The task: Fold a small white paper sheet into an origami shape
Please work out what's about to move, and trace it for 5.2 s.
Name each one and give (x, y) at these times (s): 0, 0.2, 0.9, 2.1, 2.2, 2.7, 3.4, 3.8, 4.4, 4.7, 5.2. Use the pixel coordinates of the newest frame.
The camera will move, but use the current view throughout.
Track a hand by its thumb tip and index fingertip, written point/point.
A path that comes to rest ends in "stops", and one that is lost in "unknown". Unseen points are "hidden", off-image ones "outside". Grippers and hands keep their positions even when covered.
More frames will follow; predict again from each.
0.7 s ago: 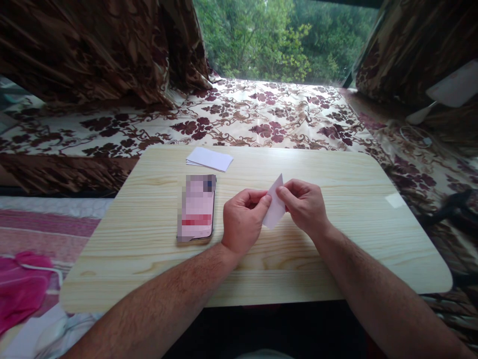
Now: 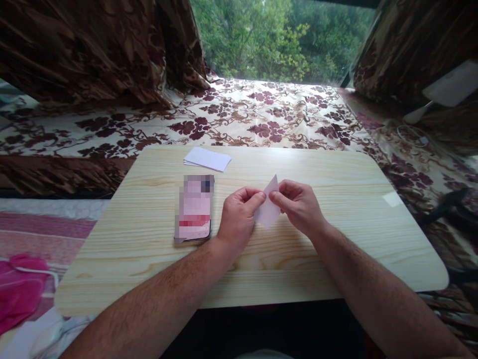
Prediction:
small white paper sheet: (269, 204) (267, 201) (262, 200) (272, 213) (272, 214) (271, 212) (270, 211) (268, 212) (267, 214) (269, 205) (274, 199)
left hand: (266, 194)/(263, 197) (265, 192)/(261, 197) (261, 189)/(258, 193) (273, 199)/(268, 205) (273, 199)/(268, 205) (271, 198)/(267, 203) (269, 197)/(265, 201) (267, 196)/(265, 194) (266, 198)/(264, 193) (265, 198)/(261, 188) (266, 192)/(263, 187)
right hand: (268, 195)/(274, 201) (268, 195)/(276, 205) (265, 205)/(273, 209) (280, 185)/(279, 194) (284, 183)/(280, 191) (281, 184)/(283, 196) (276, 192)/(279, 194) (273, 195)/(274, 197) (273, 198)/(271, 194) (274, 197)/(272, 188) (277, 194)/(277, 185)

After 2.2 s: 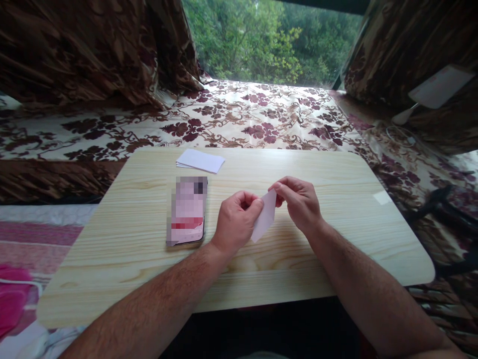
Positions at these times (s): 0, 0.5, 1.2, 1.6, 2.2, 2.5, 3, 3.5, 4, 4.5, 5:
small white paper sheet: (264, 215) (263, 213) (262, 212) (261, 213) (259, 215) (262, 206) (266, 200) (263, 203) (256, 205) (256, 207) (263, 206)
left hand: (265, 200)/(261, 206) (263, 199)/(260, 204) (261, 198)/(257, 202) (260, 197)/(258, 195) (258, 199)/(257, 194) (257, 199)/(254, 189) (259, 194)/(256, 188) (258, 195)/(259, 204) (255, 193)/(255, 200) (256, 193)/(256, 200) (262, 194)/(260, 201)
right hand: (276, 184)/(273, 192) (273, 185)/(275, 197) (268, 193)/(271, 195) (266, 196)/(267, 198) (265, 199)/(263, 195) (266, 198)/(265, 189) (270, 195)/(270, 186) (270, 191)/(267, 188) (266, 207)/(258, 202) (267, 209)/(257, 206) (265, 195)/(266, 197)

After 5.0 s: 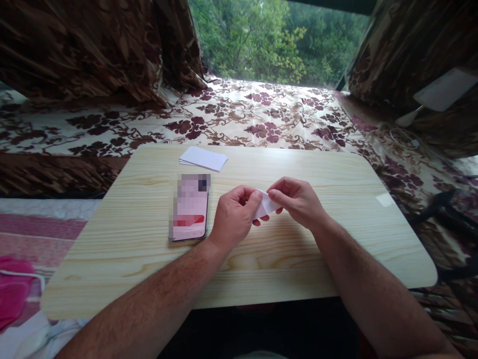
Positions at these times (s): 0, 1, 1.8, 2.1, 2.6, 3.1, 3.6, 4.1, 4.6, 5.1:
small white paper sheet: (266, 204) (265, 205) (272, 212) (273, 213) (274, 216) (273, 215) (270, 210) (269, 207) (267, 206) (265, 203)
left hand: (265, 192)/(263, 199) (266, 198)/(267, 202) (273, 207)/(269, 213) (273, 208)/(269, 214) (275, 211)/(271, 219) (274, 207)/(269, 214) (272, 203)/(265, 212) (268, 200)/(265, 207) (265, 201)/(263, 208) (261, 196)/(258, 202)
right hand: (269, 194)/(269, 195) (267, 196)/(272, 200) (268, 201)/(270, 203) (267, 202)/(270, 204) (270, 204)/(272, 205) (267, 202)/(271, 204) (269, 202)/(274, 208) (271, 202)/(276, 207) (276, 205)/(282, 212) (281, 198)/(292, 211)

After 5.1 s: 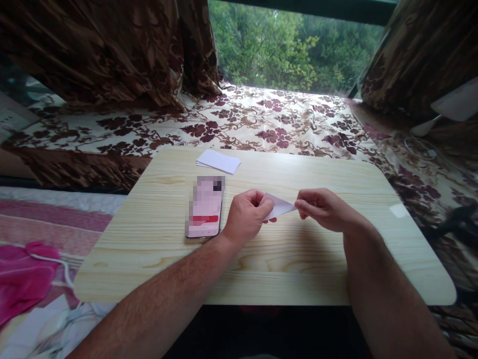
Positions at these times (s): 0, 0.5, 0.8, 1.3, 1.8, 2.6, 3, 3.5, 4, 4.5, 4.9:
small white paper sheet: (278, 206) (278, 204) (278, 202) (278, 200) (278, 208) (276, 197) (279, 216) (281, 215) (278, 215) (277, 214) (279, 210)
left hand: (275, 199)/(272, 205) (277, 198)/(274, 204) (282, 204)/(280, 206) (282, 202)/(280, 206) (277, 198)/(273, 202) (271, 191)/(265, 193) (284, 204)/(278, 208) (283, 208)/(282, 205) (278, 206)/(276, 201) stops
right hand: (295, 203)/(304, 215) (289, 198)/(293, 208) (290, 197)/(293, 205) (290, 196)/(296, 204) (298, 196)/(288, 196) (295, 204)/(288, 200) (284, 206)/(286, 206) (284, 204)/(288, 202) (287, 209)/(282, 206) (286, 213)/(284, 210) (284, 206)/(280, 198)

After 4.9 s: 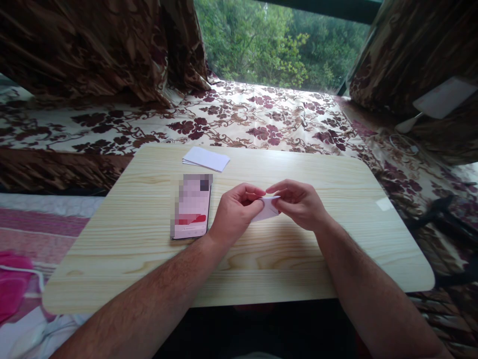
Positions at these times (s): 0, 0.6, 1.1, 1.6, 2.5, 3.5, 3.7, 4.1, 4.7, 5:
left hand: (266, 203)/(264, 196) (265, 204)/(263, 199) (269, 203)/(265, 200) (261, 194)/(260, 186) (267, 199)/(263, 201) (270, 201)/(266, 198) (268, 200)/(264, 198) stops
right hand: (272, 204)/(268, 195) (274, 206)/(273, 204) (276, 204)/(273, 206) (265, 212)/(267, 195) (270, 196)/(274, 190) (270, 202)/(272, 205) (267, 202)/(272, 202) (267, 198)/(268, 201) (266, 200)/(266, 204) (267, 201)/(265, 204)

